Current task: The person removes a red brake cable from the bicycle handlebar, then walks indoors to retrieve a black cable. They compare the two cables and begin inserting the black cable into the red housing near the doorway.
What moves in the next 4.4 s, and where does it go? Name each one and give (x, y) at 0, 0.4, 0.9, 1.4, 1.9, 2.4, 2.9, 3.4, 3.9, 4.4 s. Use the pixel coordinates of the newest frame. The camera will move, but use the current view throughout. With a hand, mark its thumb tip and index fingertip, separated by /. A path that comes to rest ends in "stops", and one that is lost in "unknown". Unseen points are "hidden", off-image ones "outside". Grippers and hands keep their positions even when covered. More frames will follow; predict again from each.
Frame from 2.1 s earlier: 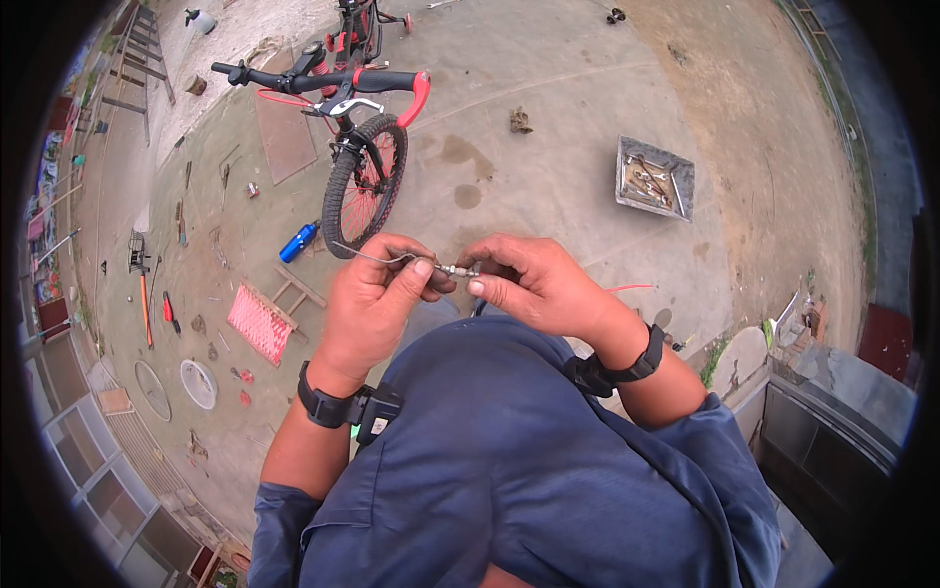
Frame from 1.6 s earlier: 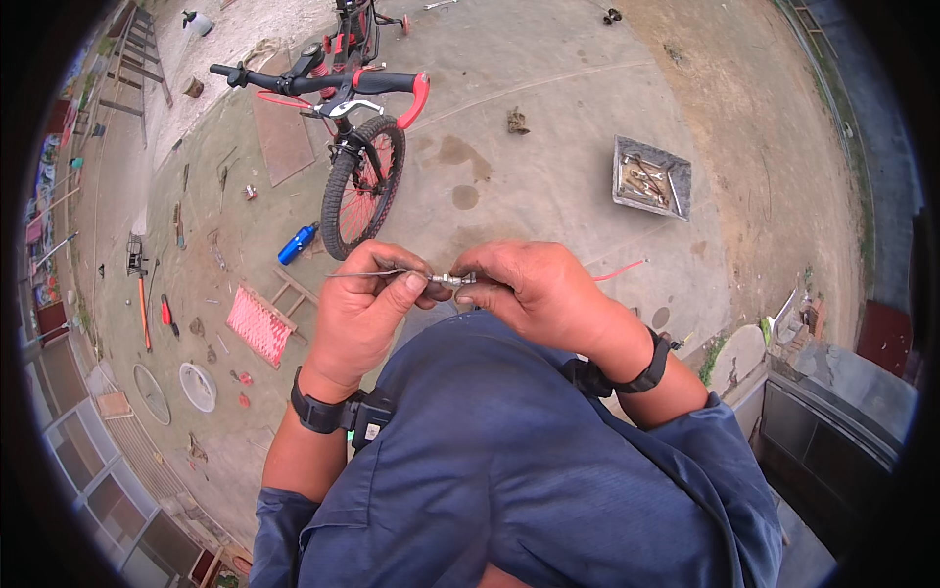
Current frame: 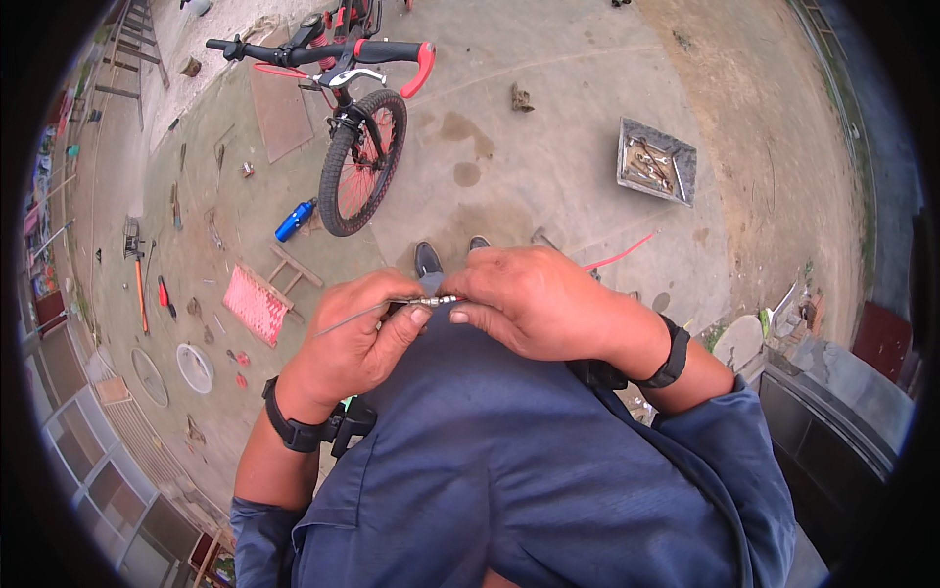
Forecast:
red brake cable with steel inner wire: (599, 265) (584, 270) (573, 279) (563, 290) (572, 279) (586, 283) (580, 264) (567, 262) (557, 260) (570, 250)
small silver cable adjuster: (429, 301) (428, 329) (421, 337) (418, 343) (407, 343) (396, 336) (412, 334) (415, 339) (416, 334) (398, 339)
left hand: (428, 319)/(420, 305) (429, 342)/(418, 332) (426, 348)/(415, 338) (427, 350)/(414, 348) (410, 351)/(410, 344) (400, 345)/(401, 335) (412, 343)/(409, 334) (417, 348)/(408, 345) (422, 342)/(410, 339) (403, 343)/(397, 343)
right hand: (460, 316)/(451, 297) (457, 339)/(451, 325) (450, 350)/(446, 336) (446, 358)/(438, 341) (448, 351)/(428, 333) (449, 344)/(436, 329) (462, 340)/(450, 326) (449, 349)/(440, 331) (450, 345)/(437, 330) (436, 342)/(441, 331)

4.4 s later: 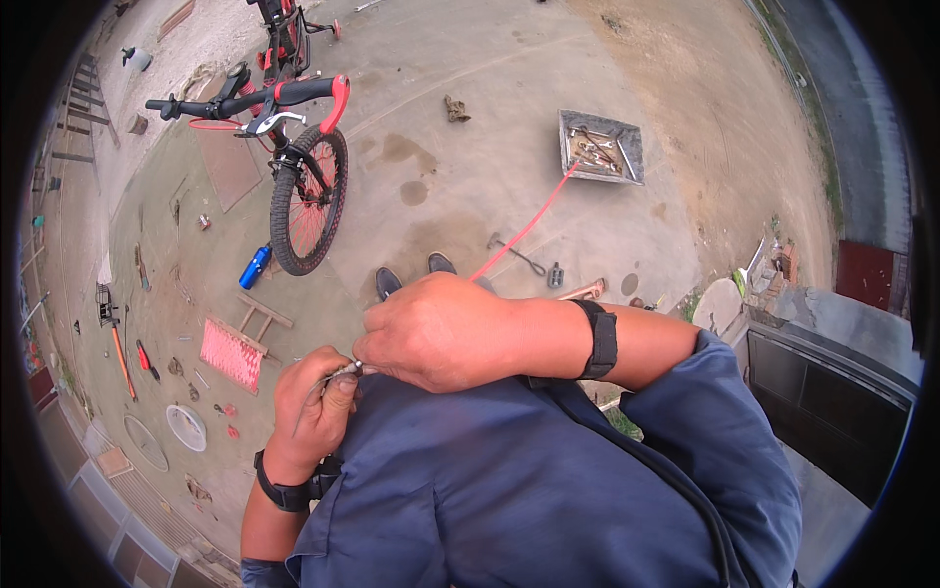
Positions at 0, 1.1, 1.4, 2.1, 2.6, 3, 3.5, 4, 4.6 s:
red brake cable with steel inner wire: (499, 254) (503, 251) (499, 246) (505, 258) (508, 262) (503, 262) (485, 236) (489, 238) (480, 235)
small silver cable adjuster: (350, 369) (348, 375) (348, 374) (366, 351) (357, 354) (349, 362) (358, 368) (353, 367) (350, 367)
left hand: (353, 372)/(350, 373) (352, 379)/(353, 374) (354, 378)/(353, 371) (362, 366)/(341, 338) (363, 368)/(345, 347) (354, 372)/(339, 353) (380, 374)/(358, 358) (376, 365)/(358, 354) (371, 360)/(353, 353)
right hand: (383, 366)/(386, 355) (397, 374)/(395, 359) (390, 372)/(389, 355) (403, 348)/(381, 338) (403, 347)/(382, 332) (402, 352)/(392, 338) (408, 353)/(384, 338) stops

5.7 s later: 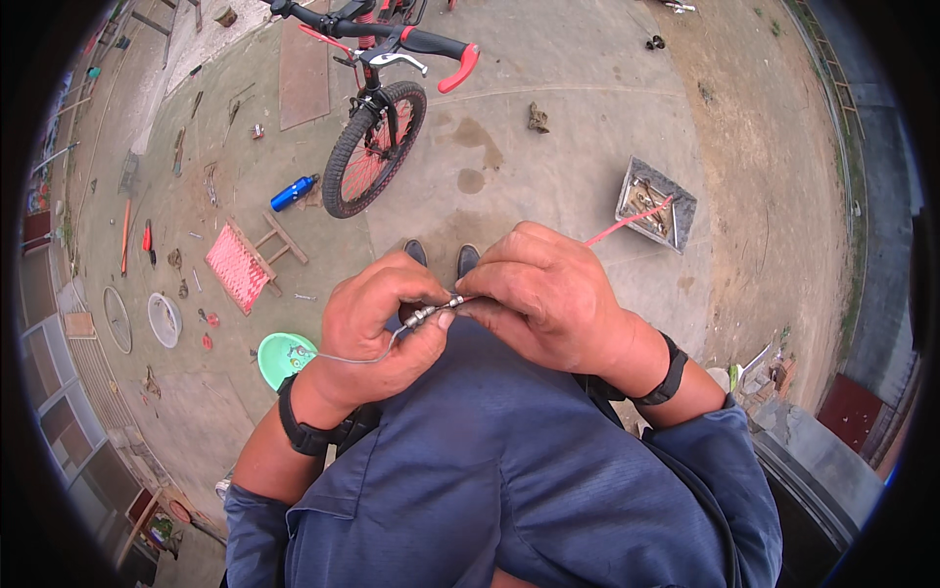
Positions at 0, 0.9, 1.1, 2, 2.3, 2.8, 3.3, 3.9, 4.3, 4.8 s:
red brake cable with steel inner wire: (599, 237) (466, 302) (460, 308) (455, 302) (453, 296) (450, 284) (595, 267) (592, 268) (579, 297) (560, 288)
small silver cable adjuster: (420, 315) (393, 307) (392, 297) (416, 288) (420, 284) (419, 272) (426, 298) (433, 333) (439, 358) (439, 366)
left hand: (443, 313)/(435, 298) (421, 311)/(416, 297) (415, 310)/(418, 292) (419, 299)/(428, 283) (426, 297)/(431, 280) (410, 283)/(421, 268) (406, 319)/(411, 298) (434, 351)/(415, 347) (441, 370)/(424, 365) (439, 377)/(417, 374)
right hand: (476, 309)/(474, 288) (476, 320)/(468, 300) (469, 323)/(459, 306) (464, 311)/(460, 316) (462, 307)/(459, 310) (458, 297)/(457, 294) (471, 308)/(456, 286) (478, 334)/(471, 319) (469, 363)/(467, 350) (465, 369)/(480, 362)

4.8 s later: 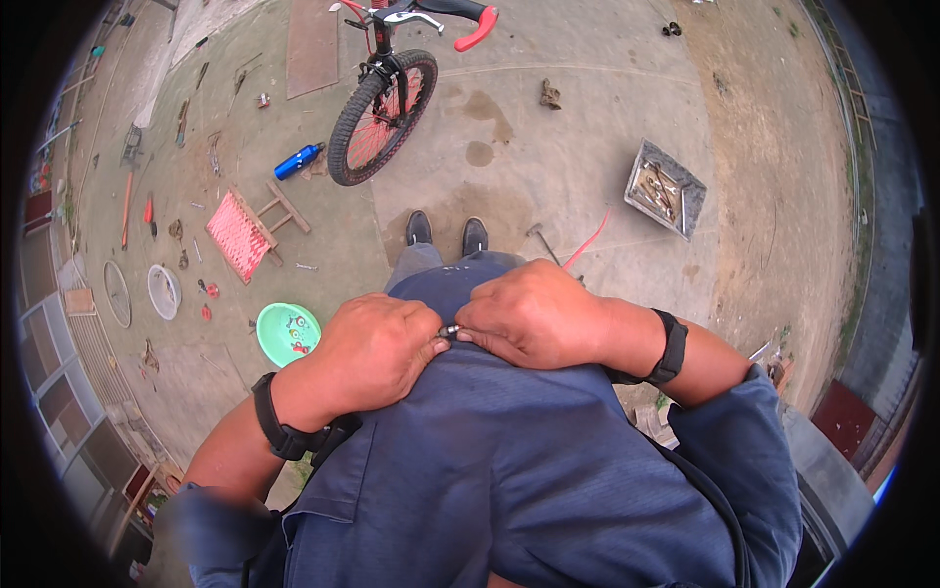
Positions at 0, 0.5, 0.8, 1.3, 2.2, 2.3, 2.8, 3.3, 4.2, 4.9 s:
red brake cable with steel inner wire: (576, 254) (567, 247) (582, 245) (601, 227) (603, 233) (603, 234) (498, 241) (543, 233) (566, 216) (599, 242)
small silver cable adjuster: (444, 332) (442, 329) (438, 319) (440, 300) (447, 294) (444, 290) (465, 235) (525, 219) (563, 184) (584, 205)
left hand: (443, 344)/(421, 340) (438, 345)/(420, 336) (434, 338)/(424, 324) (443, 320)/(420, 307) (441, 317)/(429, 293) (440, 313)/(424, 281) (430, 249)/(420, 213) (513, 227)/(525, 214) (558, 184)/(569, 191) (578, 203)/(587, 198)
right hand: (472, 336)/(488, 329) (468, 337)/(470, 326) (470, 326)/(477, 314) (480, 303)/(472, 283) (481, 299)/(472, 281) (483, 296)/(472, 280) (500, 256)/(486, 251) (540, 246)/(516, 246) (563, 225)/(541, 239) (600, 257)/(593, 241)

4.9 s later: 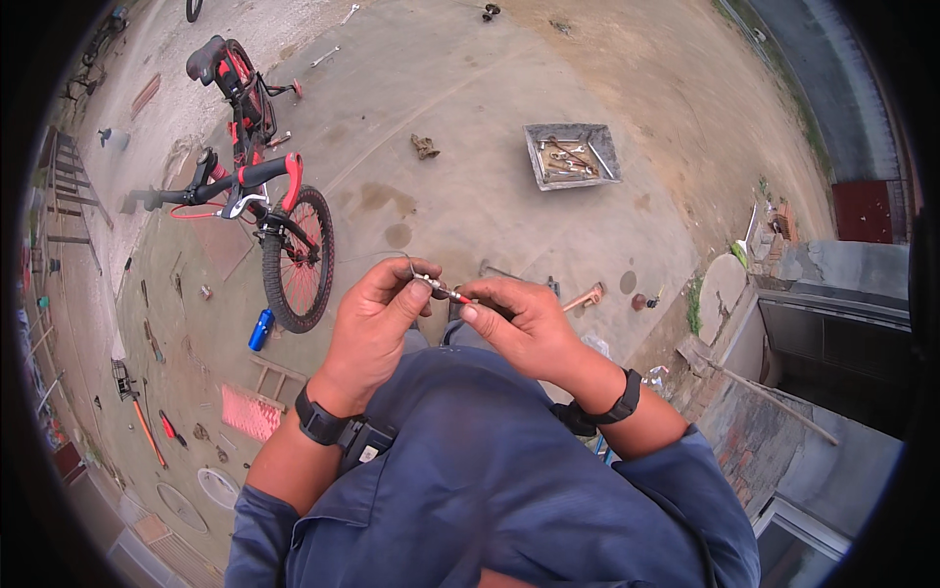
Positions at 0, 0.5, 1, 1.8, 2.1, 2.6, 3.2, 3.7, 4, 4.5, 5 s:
red brake cable with steel inner wire: (461, 300) (463, 295) (458, 300) (458, 307) (448, 307) (414, 316) (408, 349) (340, 344) (288, 359) (263, 363) (242, 335)
small silver cable adjuster: (430, 281) (409, 274) (395, 276) (395, 288) (398, 293) (372, 306) (218, 408) (288, 484) hidden hidden hidden
left hand: (421, 285)/(431, 271) (401, 279)/(415, 265) (385, 279)/(399, 267) (387, 290)/(398, 281) (389, 293)/(399, 286) (358, 307)/(371, 299) (220, 416)/(227, 411) (294, 477)/(292, 472) (240, 465)/(239, 459) (192, 418)/(192, 411) (162, 347)/(166, 343)
right hand: (466, 313)/(459, 300) (466, 305)/(462, 294) (463, 310)/(458, 299) (469, 319)/(456, 302) (459, 321)/(445, 304) (428, 325)/(430, 326) (416, 352)/(421, 352) (341, 345)/(346, 346) (284, 341)/(293, 342) (258, 347)/(265, 349) (245, 329)/(247, 329)

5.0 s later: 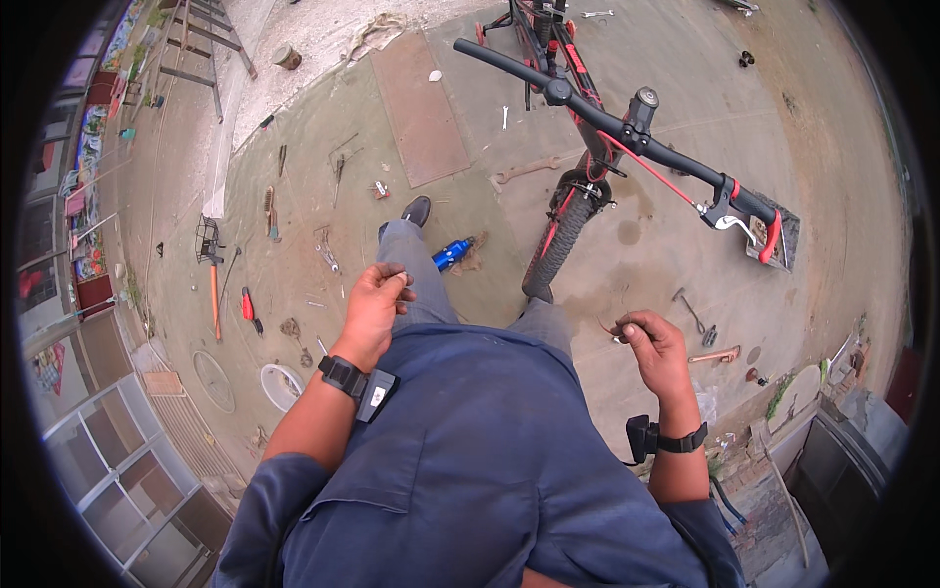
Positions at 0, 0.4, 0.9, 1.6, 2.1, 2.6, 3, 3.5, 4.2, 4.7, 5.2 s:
red brake cable with steel inner wire: (611, 331) (500, 276) (467, 282) (486, 268) (505, 301) (543, 319) (538, 315) (543, 310) (559, 334) (565, 348) (560, 347)
left hand: (402, 275)/(403, 268) (395, 215)/(399, 215) (437, 242)/(440, 239) (475, 247)/(482, 247) (472, 283)/(489, 290) (481, 289)/(483, 289) (474, 253)/(474, 250) (484, 260)/(483, 262) (486, 319)/(483, 321) (466, 323)/(458, 323) (447, 320)/(438, 317)
right hand: (624, 328)/(621, 327) (512, 293)/(513, 291) (470, 284)/(472, 282) (488, 269)/(485, 268) (528, 288)/(520, 283) (615, 391)/(618, 383) (628, 407)/(626, 402) (630, 393)/(630, 383) (610, 348)/(612, 339) (614, 361)/(618, 354) (612, 357)/(614, 351)

